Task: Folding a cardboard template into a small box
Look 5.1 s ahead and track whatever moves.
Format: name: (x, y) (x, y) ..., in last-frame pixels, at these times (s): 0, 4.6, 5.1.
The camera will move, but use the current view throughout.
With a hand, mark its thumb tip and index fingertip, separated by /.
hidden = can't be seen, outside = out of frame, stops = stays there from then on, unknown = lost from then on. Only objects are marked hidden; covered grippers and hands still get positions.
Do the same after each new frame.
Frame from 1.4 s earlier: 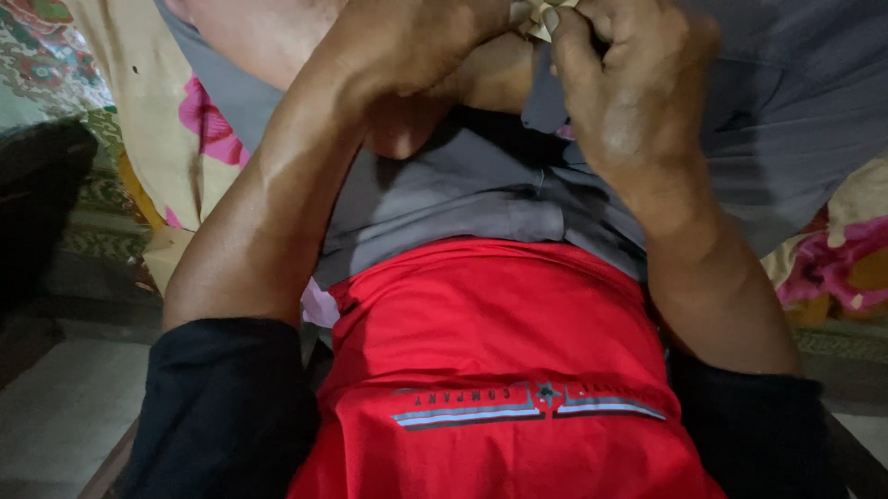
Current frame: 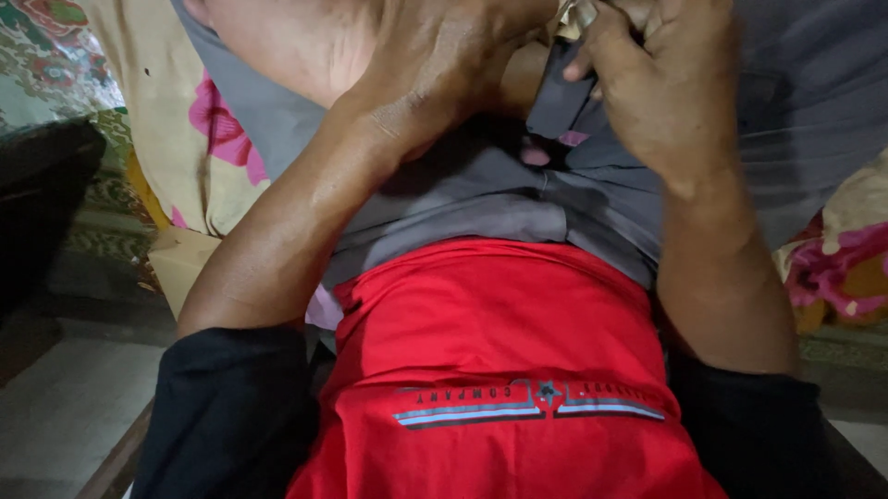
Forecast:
left hand: (538, 61)/(543, 67) (508, 81)/(481, 78) (500, 61)/(486, 64)

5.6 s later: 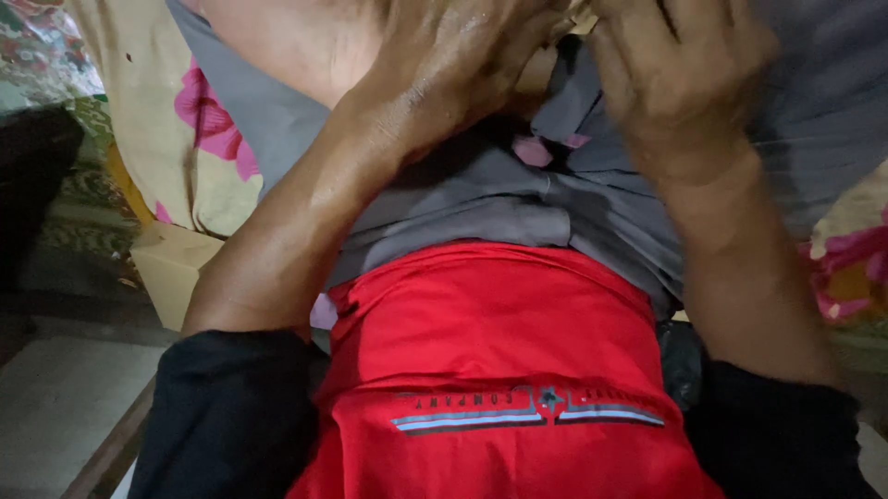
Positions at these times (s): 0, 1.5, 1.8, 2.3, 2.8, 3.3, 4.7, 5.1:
tan cardboard box template: (583, 14) (552, 37) (554, 40) (553, 44) (569, 22) outside outside outside
left hand: (530, 34)/(547, 24) (617, 170)/(627, 171) (617, 179)/(623, 176) (595, 174)/(594, 180) (603, 169)/(602, 173) (627, 166)/(627, 159) (658, 126)/(657, 126) (665, 138)/(643, 142)
right hand: (588, 2)/outside (631, 182)/(612, 175) (640, 174)/(616, 197) (632, 144)/(634, 216) (671, 142)/(648, 169) (700, 137)/(700, 120) stops

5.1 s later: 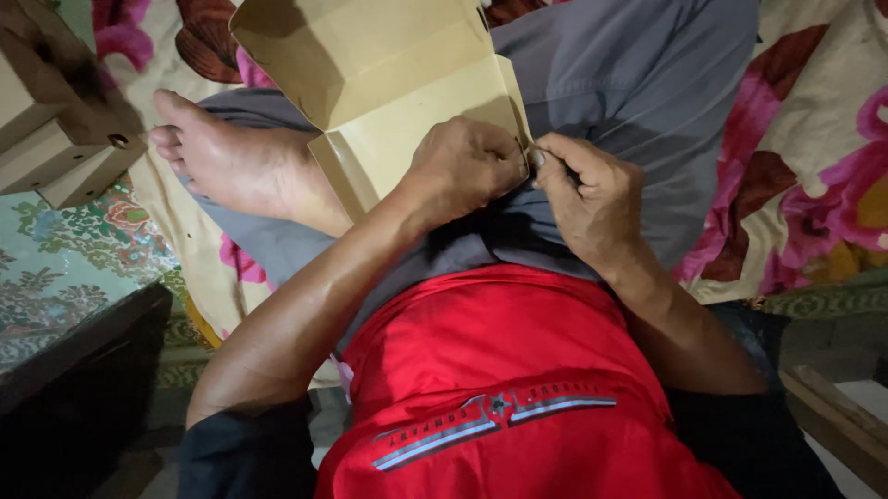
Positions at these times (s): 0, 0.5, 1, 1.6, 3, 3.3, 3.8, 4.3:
tan cardboard box template: (395, 94) (396, 95) (390, 87) (394, 76) (382, 79) (378, 81) (380, 83) (375, 90)
left hand: (525, 162)/(518, 170) (515, 161)/(516, 165) (522, 136)/(529, 145) (518, 119)/(496, 135) (518, 109)/(511, 126) (517, 107)/(506, 126) (510, 102)/(501, 126) (502, 114)/(496, 120)
right hand: (542, 151)/(536, 139) (539, 151)/(533, 144) (527, 166)/(564, 129) (530, 128)/(552, 97) (545, 52)/(541, 70) (546, 52)/(514, 65) (527, 85)/(542, 53) (530, 85)/(544, 78)

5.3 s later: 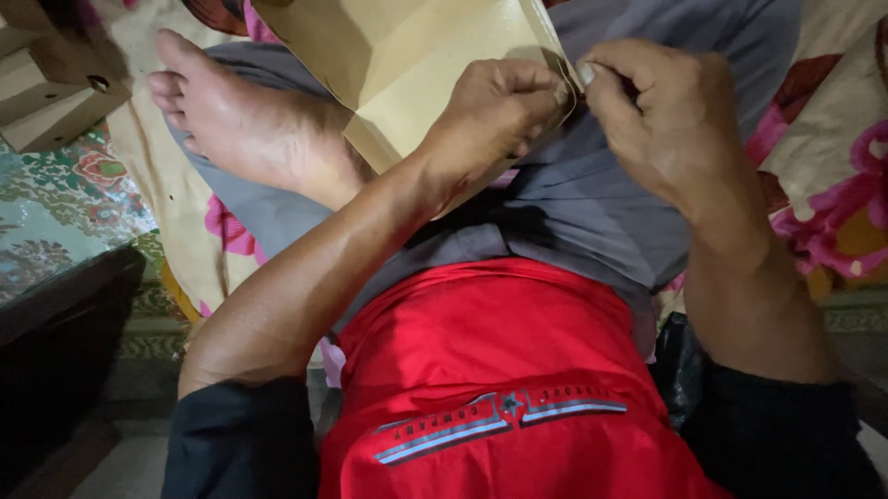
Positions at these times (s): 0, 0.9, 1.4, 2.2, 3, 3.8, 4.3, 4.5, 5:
tan cardboard box template: (413, 62) (417, 68) (413, 72) (415, 70) (413, 75) (416, 75) (416, 77) (418, 78) (423, 80)
left hand: (551, 105)/(549, 116) (560, 86)/(560, 108) (554, 96)/(531, 123) (561, 84)/(539, 117) (555, 96)/(545, 116) (559, 95)/(553, 115) (564, 104)/(560, 119) (556, 108)/(559, 121) (552, 110)/(559, 118)
right hand: (592, 68)/(581, 82) (596, 92)/(583, 98) (598, 95)/(583, 88) (584, 99)/(579, 95) (581, 105)/(576, 93) (583, 100)/(576, 91) (587, 104)/(578, 103) (593, 108)/(584, 109) (596, 105)/(580, 92)

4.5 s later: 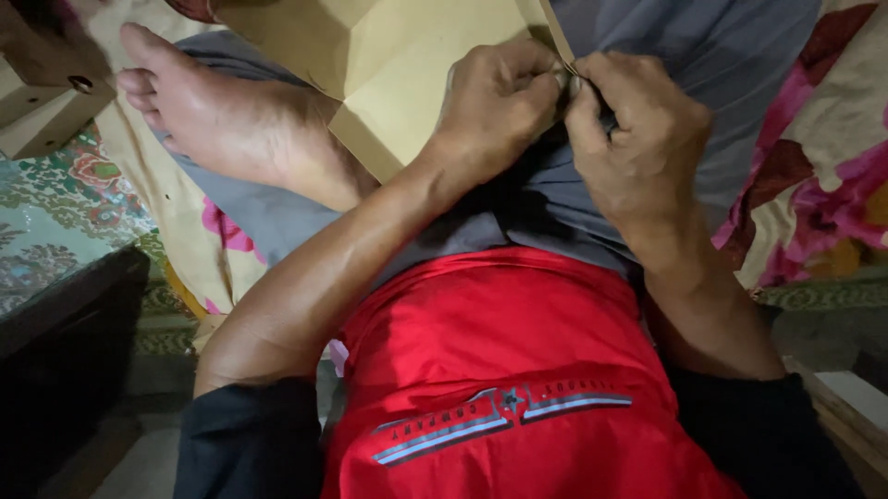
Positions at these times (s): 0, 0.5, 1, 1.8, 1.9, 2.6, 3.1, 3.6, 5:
tan cardboard box template: (395, 58) (400, 60) (422, 66) (413, 50) (407, 49) (429, 34) outside outside (520, 113)
left hand: (548, 83)/(552, 96) (543, 84)/(552, 93) (551, 156)/(545, 159) (458, 209)/(414, 158) (464, 208)/(425, 192) (452, 176)/(452, 185) outside outside (592, 196)/(595, 161)
right hand: (587, 80)/(577, 83) (590, 77)/(572, 63) (568, 69)/(589, 93) (601, 57)/(596, 101) (524, 58)/(592, 65) (629, 57)/(630, 50) (471, 75)/(475, 22) (361, 16)/outside (641, 97)/(629, 129)

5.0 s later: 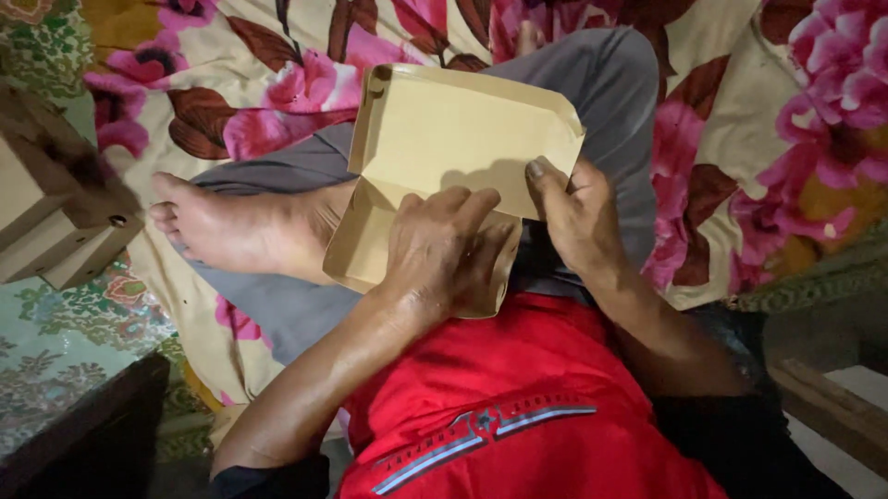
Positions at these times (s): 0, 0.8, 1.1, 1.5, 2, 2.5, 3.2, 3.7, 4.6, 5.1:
tan cardboard box template: (444, 183) (415, 222) (392, 230) (386, 236) (400, 266) (396, 265) (389, 270) (399, 262) (401, 262) (397, 272)
left hand: (513, 234)/(508, 207) (442, 248)/(443, 232) (448, 310)/(447, 258) (373, 240)/(408, 257) (369, 265)/(392, 248) (377, 246)/(385, 209) (366, 214)/(380, 221) (390, 201)/(405, 232) (382, 237)/(374, 222) (382, 246)/(387, 239)
right hand: (529, 157)/(528, 180) (504, 200)/(489, 166) (486, 235)/(463, 178) (461, 241)/(440, 219) (452, 240)/(441, 224) (452, 241)/(444, 217) (431, 243)/(422, 220) (439, 212)/(443, 185) (450, 208)/(452, 205) (437, 220)/(442, 229)

